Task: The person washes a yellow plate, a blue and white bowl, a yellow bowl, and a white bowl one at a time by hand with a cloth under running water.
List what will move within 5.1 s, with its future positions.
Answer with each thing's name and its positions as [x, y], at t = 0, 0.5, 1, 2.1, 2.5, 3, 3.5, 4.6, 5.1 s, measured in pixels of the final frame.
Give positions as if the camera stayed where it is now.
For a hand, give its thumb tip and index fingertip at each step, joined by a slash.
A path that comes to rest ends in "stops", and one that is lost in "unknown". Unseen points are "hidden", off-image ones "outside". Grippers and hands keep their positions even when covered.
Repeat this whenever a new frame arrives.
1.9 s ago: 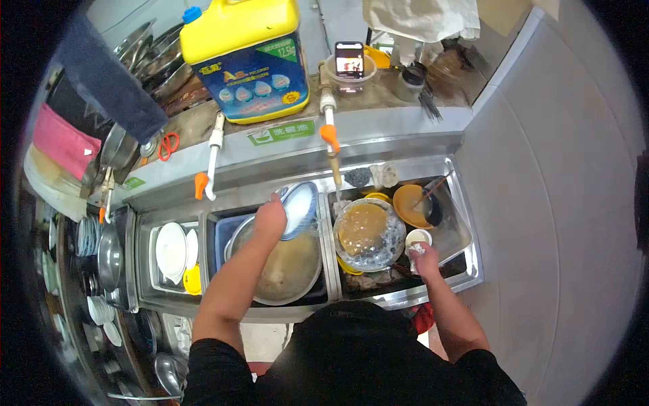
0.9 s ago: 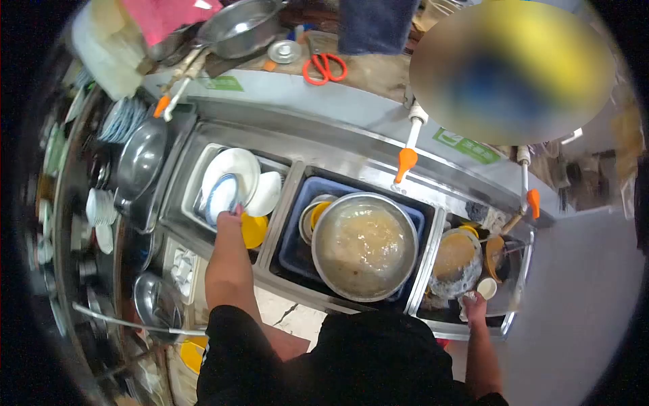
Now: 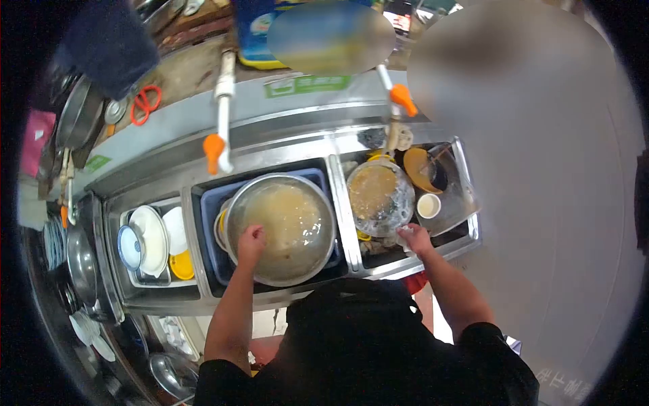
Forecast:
yellow and black bowl: [425, 170] [425, 170] [423, 171] [395, 174] [382, 179] [394, 187] [400, 189] [395, 182] [390, 164]
white dishcloth: [405, 238] [408, 191] [411, 195] [423, 208] [405, 181] [376, 163] [375, 162] [375, 161] [369, 178]
left hand: [259, 230]/[258, 227] [320, 258]/[314, 254] [324, 274]/[318, 275] [363, 196]/[365, 193] [366, 198]/[355, 172] [370, 204]/[365, 183] [371, 203]/[370, 188] [366, 189]/[370, 177] [367, 179]/[365, 160]
right hand: [399, 229]/[404, 231] [416, 178]/[406, 178] [420, 183]/[414, 178] [418, 186]/[412, 188] [405, 168]/[404, 169] [380, 172]/[380, 155] [384, 163]/[384, 147] [387, 165]/[380, 158] [373, 178]/[370, 166]

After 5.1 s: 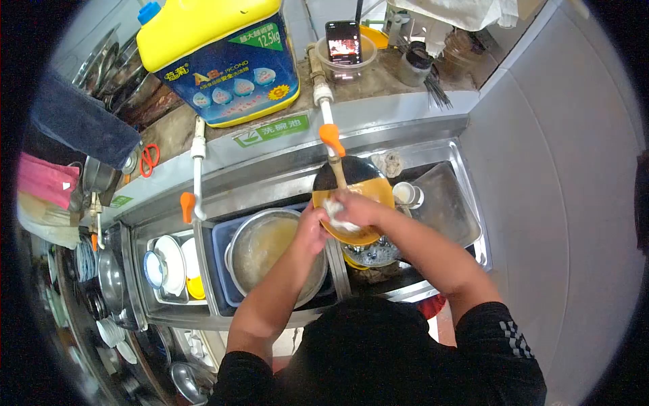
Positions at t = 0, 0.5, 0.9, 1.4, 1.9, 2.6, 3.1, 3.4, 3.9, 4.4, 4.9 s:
yellow and black bowl: [352, 200] [351, 213] [357, 208] [366, 227] [357, 209] [356, 209] [346, 224] [352, 222] [344, 221] [345, 224] [338, 210]
white dishcloth: [338, 214] [365, 213] [344, 228] [358, 177] [356, 239] [405, 216] [343, 192] [357, 185] [347, 190] [336, 195] [371, 223]
left hand: [327, 218]/[330, 198] [331, 227]/[336, 210] [334, 230]/[335, 210] [341, 237]/[345, 218] [332, 220]/[340, 214] [317, 211]/[333, 206] [342, 228]/[345, 217] [344, 236]/[347, 223] [340, 235]/[342, 221] [333, 215]/[340, 211] [308, 201]/[323, 195]
right hand: [340, 214]/[339, 201] [368, 219]/[366, 204] [343, 225]/[341, 213] [367, 194]/[362, 184] [353, 251]/[350, 233] [389, 209]/[383, 196] [340, 204]/[345, 187] [347, 182]/[352, 176] [334, 178]/[335, 178] [336, 191]/[342, 185] [370, 217]/[373, 203]

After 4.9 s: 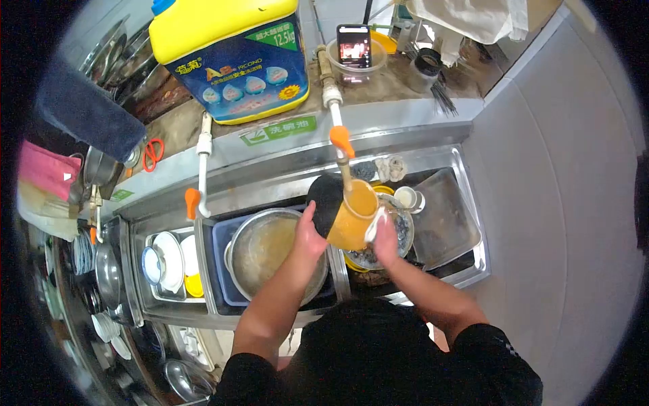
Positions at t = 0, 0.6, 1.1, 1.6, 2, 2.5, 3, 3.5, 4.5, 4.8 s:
yellow and black bowl: [343, 212] [342, 216] [343, 213] [371, 207] [354, 216] [348, 218] [370, 211] [351, 233] [337, 237] [240, 257]
white dishcloth: [374, 225] [354, 194] [365, 204] [403, 242] [397, 243] [387, 247] [401, 245] [392, 263] stops
left hand: [313, 202]/[328, 197] [333, 226]/[336, 212] [332, 213]/[335, 203] [357, 204]/[361, 197] [345, 215]/[350, 214] [349, 257]/[347, 234] [351, 239]/[345, 220] [335, 236]/[339, 232] [323, 253]/[322, 242] [231, 277]/[227, 271]
right hand: [374, 219]/[377, 206] [346, 195]/[347, 183] [368, 214]/[369, 201] [409, 228]/[403, 228] [399, 217]/[393, 222] [376, 224]/[367, 209] [395, 217]/[389, 205] [378, 242]/[366, 245] [377, 242]/[376, 246] [379, 241]/[376, 245]

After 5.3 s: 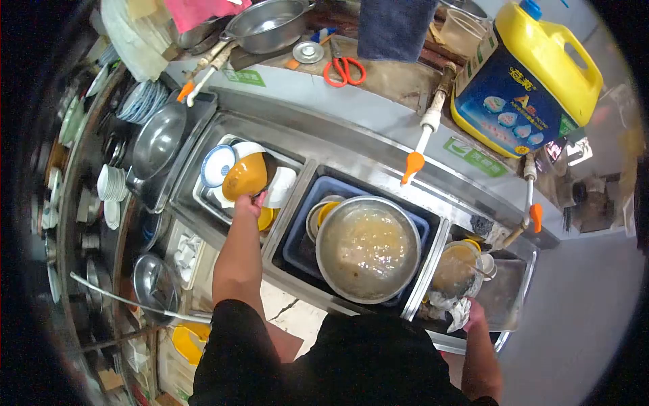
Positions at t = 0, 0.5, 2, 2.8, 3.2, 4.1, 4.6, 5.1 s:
yellow and black bowl: [248, 177] [256, 163] stops
yellow and black bowl: [455, 271] [455, 271] [450, 271] [460, 268] [514, 285] [485, 259] [479, 267] [493, 273]
white dishcloth: [457, 313] [459, 315] [443, 302] [455, 292] [520, 306] [469, 264] [457, 279] [467, 253]
left hand: [250, 190]/[254, 187] [254, 185]/[256, 185] [349, 302]/[345, 294] [346, 302]/[344, 297] [378, 289]/[374, 284] [457, 271]/[462, 251] [450, 277]/[455, 264] [462, 283]/[467, 273]
right hand: [467, 296]/[460, 296] [469, 300]/[463, 300] [451, 291]/[451, 293] [464, 278]/[464, 282] [512, 289]/[516, 287] [477, 271]/[478, 264] [462, 276]/[464, 263] [469, 258]/[473, 247]

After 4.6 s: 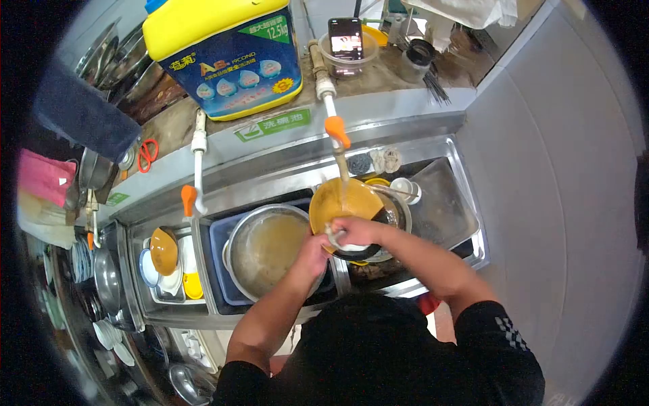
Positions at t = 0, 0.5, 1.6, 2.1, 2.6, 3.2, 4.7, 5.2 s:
yellow and black bowl: [347, 215] [361, 212] [345, 210] [344, 209] [346, 211] [347, 211] [363, 203] [339, 198]
white dishcloth: [340, 239] [321, 212] [345, 209] [353, 201] [354, 211] [361, 208] [328, 216] [339, 227]
left hand: [328, 242]/[331, 225] [339, 241]/[344, 227] [327, 235]/[329, 215] [326, 235]/[328, 217] [328, 237]/[330, 219] [329, 236]/[331, 217] [335, 235]/[341, 222] [312, 217]/[325, 206]
right hand: [343, 233]/[337, 219] [326, 216]/[326, 202] [357, 205]/[355, 195] [354, 185]/[361, 180] [361, 216]/[359, 199] [358, 190]/[364, 184] [325, 211]/[321, 197] [350, 233]/[343, 226]

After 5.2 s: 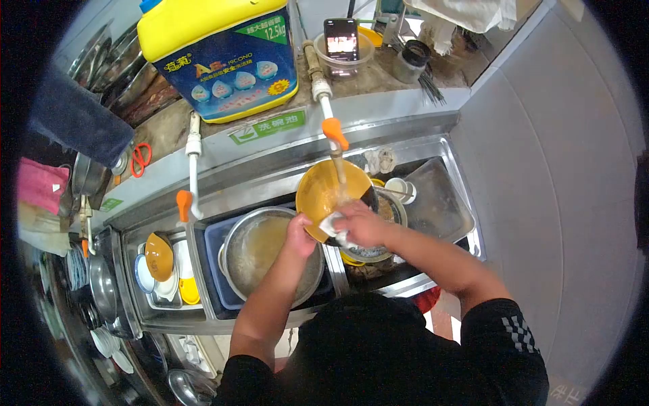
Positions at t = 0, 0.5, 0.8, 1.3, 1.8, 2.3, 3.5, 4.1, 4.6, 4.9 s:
yellow and black bowl: [336, 200] [329, 199] [332, 195] [336, 194] [331, 204] [352, 204] [330, 215] [336, 204] [326, 194] [331, 194]
white dishcloth: [337, 228] [323, 226] [313, 224] [327, 229] [349, 225] [369, 210] [311, 186] [328, 202] [343, 215] [326, 205]
left hand: [309, 219]/[322, 208] [302, 207]/[313, 203] [309, 211]/[317, 204] [304, 213]/[309, 206] [300, 209]/[310, 205] [349, 186]/[339, 177] [325, 213]/[328, 198] [332, 211]/[334, 199] [304, 187]/[316, 180] [307, 192]/[321, 185]
right hand: [347, 235]/[340, 228] [335, 241]/[326, 221] [330, 235]/[322, 225] [343, 238]/[337, 230] [354, 232]/[351, 228] [354, 218]/[355, 204] [313, 199]/[315, 173] [329, 175]/[330, 164] [340, 238]/[334, 218] [330, 224]/[324, 204]

